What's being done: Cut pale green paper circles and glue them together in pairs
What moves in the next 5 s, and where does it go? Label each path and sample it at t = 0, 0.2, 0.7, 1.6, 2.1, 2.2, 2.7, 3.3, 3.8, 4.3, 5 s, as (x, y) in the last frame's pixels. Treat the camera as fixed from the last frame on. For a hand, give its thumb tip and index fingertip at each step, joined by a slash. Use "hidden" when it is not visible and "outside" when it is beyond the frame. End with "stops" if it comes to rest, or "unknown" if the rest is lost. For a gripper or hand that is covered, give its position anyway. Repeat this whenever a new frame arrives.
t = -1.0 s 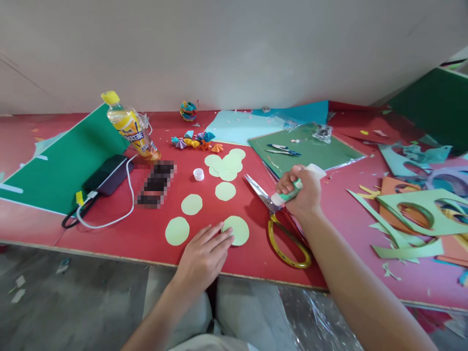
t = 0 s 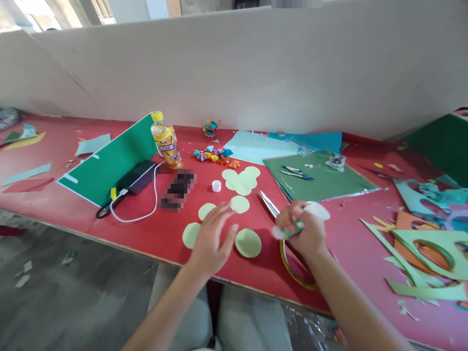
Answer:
white and green glue stick: (298, 223) (251, 237) (251, 241) (255, 229) (258, 221) (268, 227) (328, 200) (333, 199) (335, 199) (336, 201) (251, 232)
pale green paper circle: (192, 235) (192, 235) (192, 235) (197, 238) (194, 257) (187, 257) (219, 248) (253, 240) (252, 240) (249, 241) (245, 243)
pale green paper circle: hidden hidden hidden hidden hidden (195, 250) (216, 235) (216, 235) (216, 235) (216, 235) (219, 238)
left hand: (234, 225)/(236, 208) (191, 241)/(192, 223) (189, 245)/(193, 225) (194, 253)/(197, 232) (179, 264)/(192, 256) (176, 257)/(189, 250) (205, 239)/(218, 230) (242, 248)/(254, 239) (239, 249)/(253, 241) (294, 227)/(274, 199) (209, 241)/(217, 231)
right hand: (286, 210)/(293, 220) (232, 238)/(244, 247) (233, 229)/(243, 242) unknown

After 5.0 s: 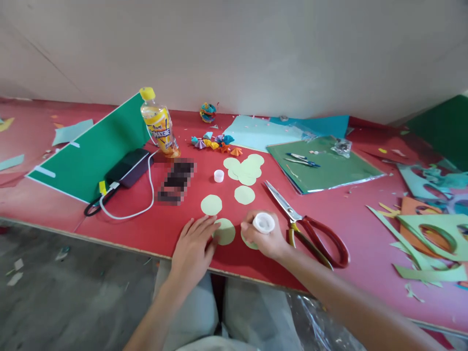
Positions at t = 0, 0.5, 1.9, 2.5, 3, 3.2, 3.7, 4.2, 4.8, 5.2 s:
white and green glue stick: (262, 226) (255, 223) (257, 210) (332, 186) (336, 185) (335, 186) (336, 186) (279, 235) (276, 231) (275, 229)
pale green paper circle: (224, 232) (215, 229) (213, 247) (256, 230) (257, 231) (258, 231) (254, 233) (250, 234) stops
pale green paper circle: (211, 205) (211, 205) (211, 205) (211, 205) (211, 205) (211, 205) (211, 205) (208, 207) (201, 220) (201, 219)
left hand: (213, 236)/(220, 225) (206, 237)/(219, 226) (213, 271)/(222, 250) (241, 238)/(259, 223) (252, 245)/(266, 232) (253, 245)/(266, 233) (287, 233)/(280, 208) (215, 227)/(213, 205) (206, 245)/(199, 220) (206, 244)/(200, 220)
right hand: (239, 220)/(250, 230) (237, 216)/(245, 228) (242, 207)/(252, 220) (340, 163)/(341, 179) (345, 161)/(344, 177) (343, 163)/(344, 177) (344, 164)/(343, 179) (257, 231)/(264, 240) unknown

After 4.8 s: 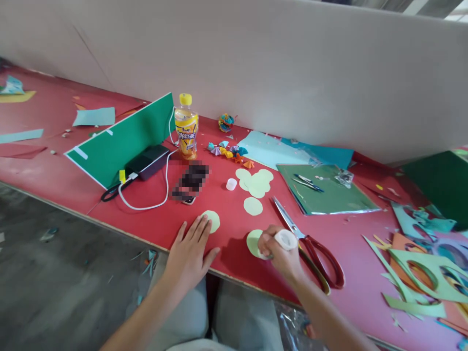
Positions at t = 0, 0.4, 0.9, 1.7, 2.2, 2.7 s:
white and green glue stick: (287, 243) (285, 241) (277, 241) (306, 243) (374, 225) (376, 227)
pale green paper circle: (210, 221) (210, 220) (208, 227) (244, 224) (257, 238) (258, 239)
left hand: (215, 246)/(211, 220) (215, 245)/(211, 220) (216, 255)/(214, 228) (237, 238)/(255, 222) (255, 249)/(270, 237) (260, 255)/(269, 242)

